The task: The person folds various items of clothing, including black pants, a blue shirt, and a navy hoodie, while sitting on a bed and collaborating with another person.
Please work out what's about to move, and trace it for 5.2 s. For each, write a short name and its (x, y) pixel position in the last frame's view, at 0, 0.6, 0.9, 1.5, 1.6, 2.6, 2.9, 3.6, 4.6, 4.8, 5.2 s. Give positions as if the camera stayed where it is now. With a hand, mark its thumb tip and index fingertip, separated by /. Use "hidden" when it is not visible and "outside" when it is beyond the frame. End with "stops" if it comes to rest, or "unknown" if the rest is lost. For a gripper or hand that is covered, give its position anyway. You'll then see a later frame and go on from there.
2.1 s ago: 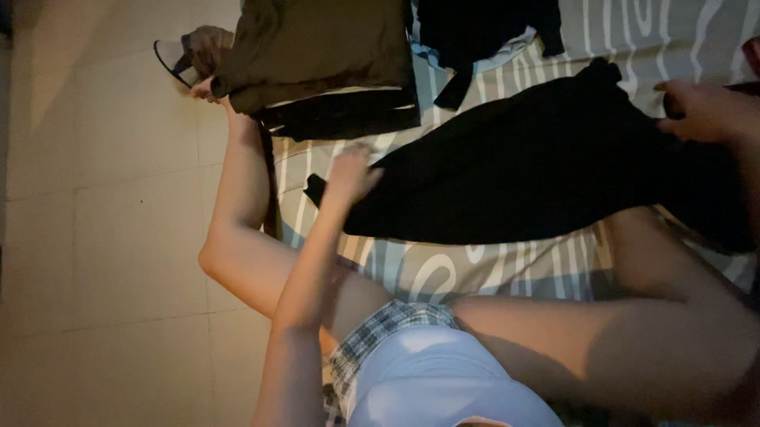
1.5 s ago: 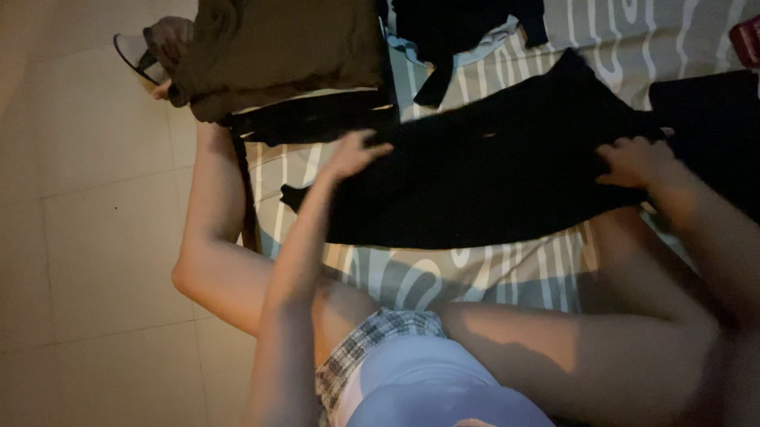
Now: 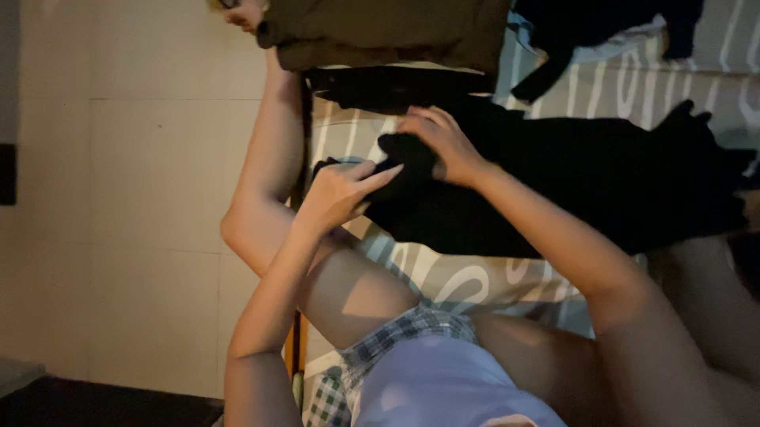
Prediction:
long black garment: (534, 176) (523, 191) (519, 182) (517, 179) (508, 180) (509, 185) (517, 186) (519, 187) (550, 195) (514, 184) (491, 186)
left hand: (365, 199)/(395, 164) (387, 203)/(398, 193) (348, 204)/(354, 173) (314, 172)/(310, 150) (310, 173)/(309, 158) (409, 176)/(416, 148) (407, 175)/(416, 155) (427, 216)/(432, 197) (318, 187)/(319, 163) (269, 174)/(271, 159) (242, 177)/(234, 170)
right hand: (416, 159)/(405, 133) (607, 245)/(584, 221) (635, 200)/(634, 178) (595, 154)/(582, 140) (624, 128)/(627, 129) (609, 143)/(599, 132) (651, 171)/(642, 159) (585, 234)/(576, 209) (475, 212)/(480, 172) (441, 206)/(439, 170) (415, 202)/(415, 164)

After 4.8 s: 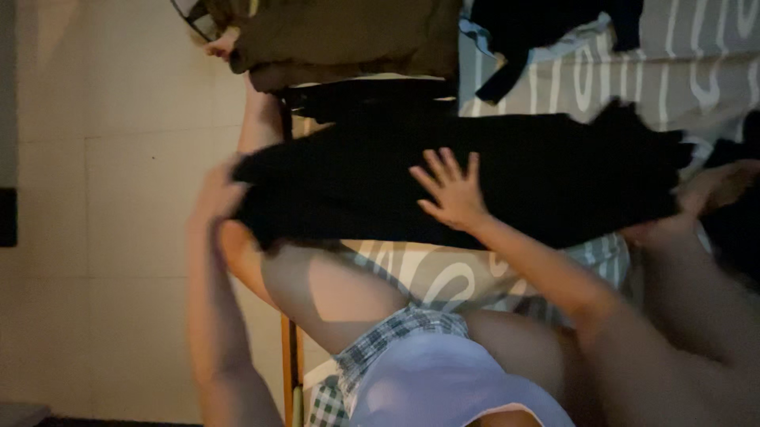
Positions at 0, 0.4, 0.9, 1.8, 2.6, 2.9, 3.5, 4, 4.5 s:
long black garment: (487, 178) (465, 181) (510, 188) (530, 177) (481, 165) (401, 194) (387, 192) (383, 188) (380, 189)
left hand: (250, 184)/(251, 170) (223, 189)/(215, 183) (484, 149)/(481, 131) (457, 182)/(445, 163) (376, 170)/(386, 158) (253, 185)/(253, 165) (213, 145)/(194, 107) (466, 190)/(476, 158) (460, 177)/(461, 144)
right hand: (419, 205)/(415, 170) (393, 202)/(390, 166) (593, 100)/(553, 117) (617, 160)/(639, 151) (392, 191)/(393, 157) (426, 183)/(411, 174) (501, 163)/(507, 116) (516, 172)/(508, 158) (524, 171)/(509, 149)

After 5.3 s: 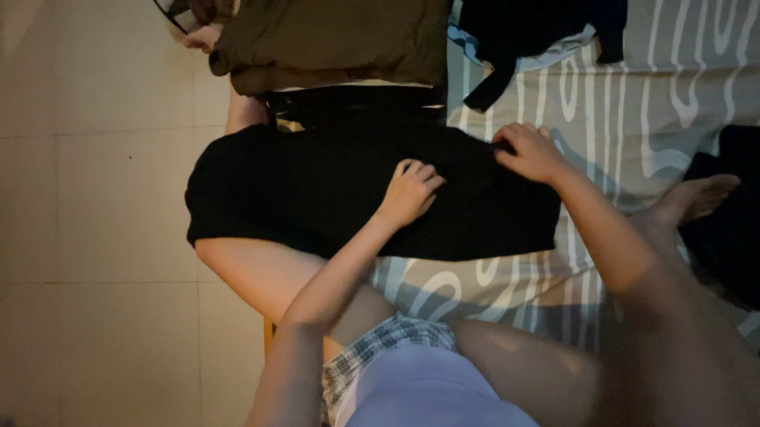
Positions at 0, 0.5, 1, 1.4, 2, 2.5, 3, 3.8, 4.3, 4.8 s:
long black garment: (370, 192) (375, 193) (376, 197) (364, 195) (379, 194) (362, 202) (380, 187) (391, 201) (371, 192) (372, 180)
left hand: (434, 197)/(442, 181) (434, 215)/(453, 211) (437, 217)/(464, 205) (425, 196)/(439, 189) (333, 207)/(325, 200) (407, 229)/(428, 207) (390, 232)/(411, 210) (398, 155)/(408, 136) (440, 183)/(447, 163) (440, 186)/(438, 168)
right hand: (497, 156)/(497, 141) (539, 182)/(521, 177) (523, 140)/(528, 116) (494, 192)/(485, 183) (494, 190)/(489, 174) (451, 272)/(437, 245) (431, 283)/(431, 254) (508, 135)/(531, 123) (508, 147)/(523, 110) (514, 155)/(538, 136)

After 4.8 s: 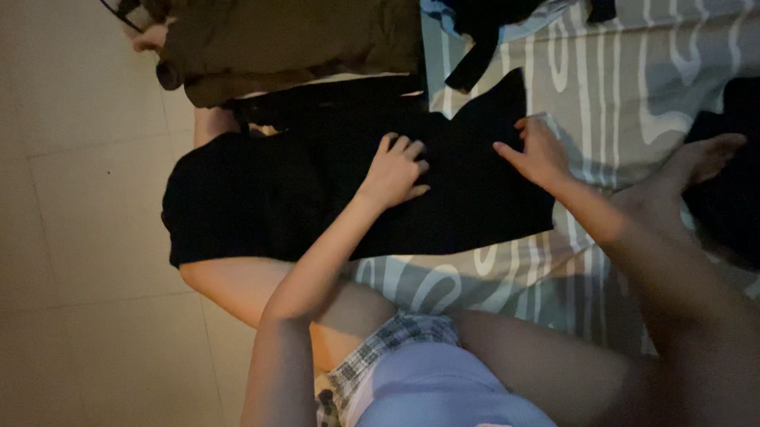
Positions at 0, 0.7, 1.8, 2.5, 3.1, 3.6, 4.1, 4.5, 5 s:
long black garment: (354, 187) (365, 189) (369, 185) (372, 188) (362, 196) (368, 190) (372, 202) (372, 201) (370, 195)
left hand: (423, 190)/(419, 171) (412, 247)/(395, 233) (427, 225)/(417, 212) (412, 243)/(399, 229) (439, 184)/(416, 181) (466, 174)/(454, 170) (506, 194)/(510, 176) (511, 199)/(516, 189) (398, 244)/(414, 222)
right hand: (499, 148)/(523, 125) (546, 196)/(537, 185) (433, 214)/(441, 199) (482, 248)/(481, 228) (543, 221)/(522, 211) (525, 215)/(518, 209) (529, 198)/(529, 191) (534, 195)/(539, 187) (571, 262)/(580, 256)

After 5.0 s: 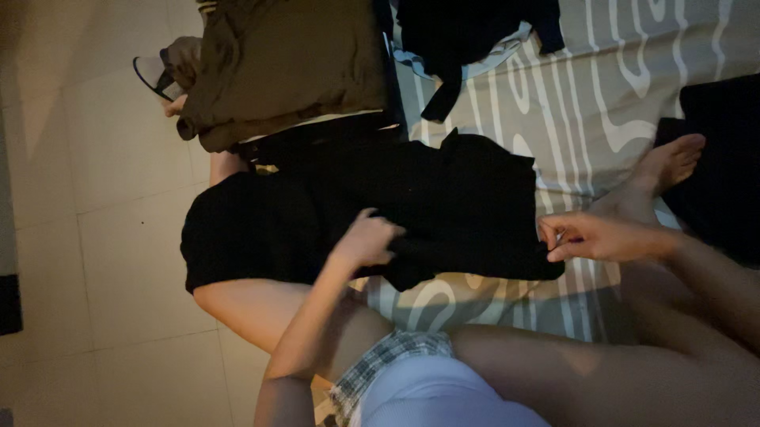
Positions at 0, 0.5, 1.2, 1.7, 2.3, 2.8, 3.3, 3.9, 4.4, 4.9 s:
long black garment: (354, 211) (367, 211) (355, 213) (339, 212) (350, 215) (345, 217) (351, 207) (338, 226) (338, 206) (331, 210)
left hand: (386, 256)/(401, 234) (396, 156)/(392, 150) (406, 183)/(406, 164) (378, 235)/(386, 209) (243, 243)/(226, 226) (291, 229)/(282, 212) (441, 178)/(452, 164) (222, 246)/(213, 238) (182, 275)/(231, 259) (158, 266)/(176, 253)
right hand: (550, 256)/(559, 249) (543, 131)/(554, 125) (529, 167)/(535, 163) (518, 158)/(524, 125) (387, 233)/(372, 206) (403, 185)/(411, 181) (397, 223)/(395, 201) (435, 174)/(443, 179) (372, 235)/(353, 210) (423, 210)/(417, 190)

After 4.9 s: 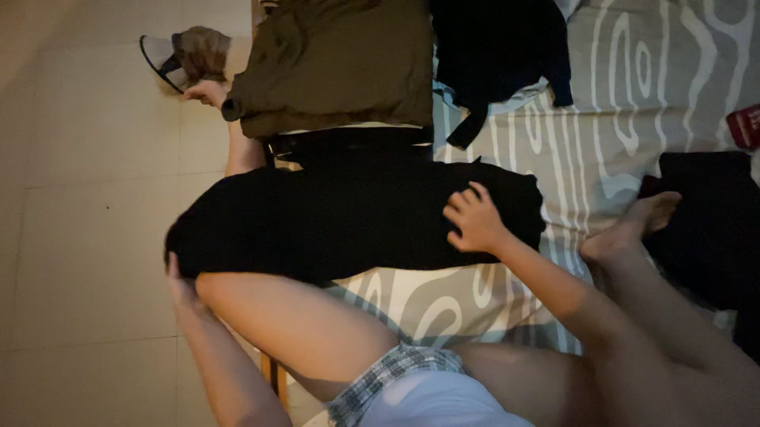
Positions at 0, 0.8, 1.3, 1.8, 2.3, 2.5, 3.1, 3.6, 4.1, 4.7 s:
long black garment: (362, 219) (371, 217) (423, 223) (436, 229) (438, 225) (449, 210) (465, 214) (455, 212) (454, 219) (447, 207)
left hand: (167, 249)/(183, 238) (220, 224)/(221, 227) (448, 290)/(454, 271) (426, 246)/(430, 196) (430, 193)/(414, 191) (435, 201)/(403, 186) (389, 182)/(370, 165) (405, 231)/(359, 191) (425, 237)/(429, 204) (386, 204)/(359, 188)
right hand: (451, 233)/(449, 213) (390, 247)/(385, 224) (465, 212)/(459, 202) (461, 239)/(446, 219) (442, 196)/(446, 177) (402, 236)/(410, 196) (532, 214)/(527, 217) (525, 184)/(517, 195) (469, 209)/(485, 187) (495, 210)/(536, 192)

